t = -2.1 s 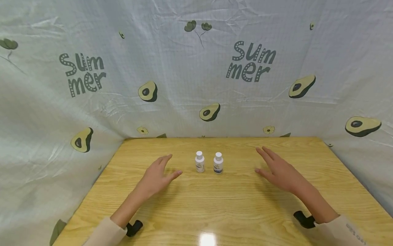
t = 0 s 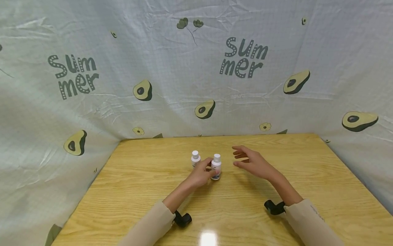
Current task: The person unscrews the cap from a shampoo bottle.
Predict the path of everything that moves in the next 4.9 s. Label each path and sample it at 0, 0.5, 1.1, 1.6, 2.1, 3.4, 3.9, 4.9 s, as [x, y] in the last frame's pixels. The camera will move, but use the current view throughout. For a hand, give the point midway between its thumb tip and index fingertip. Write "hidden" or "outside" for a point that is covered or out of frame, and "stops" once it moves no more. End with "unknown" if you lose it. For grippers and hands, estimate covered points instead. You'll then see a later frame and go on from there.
small white shampoo bottle with blue label: [216, 169] [211, 179] [209, 184] [210, 183] [211, 181] [211, 185] stops
white bottle cap: [217, 157] [216, 166] [217, 174] [217, 173] [218, 172] [219, 175] stops
left hand: [216, 166] [213, 175] [212, 184] [213, 184] [214, 185] stops
right hand: [230, 155] [221, 161] [213, 171] [215, 175] [216, 173] [216, 177] stops

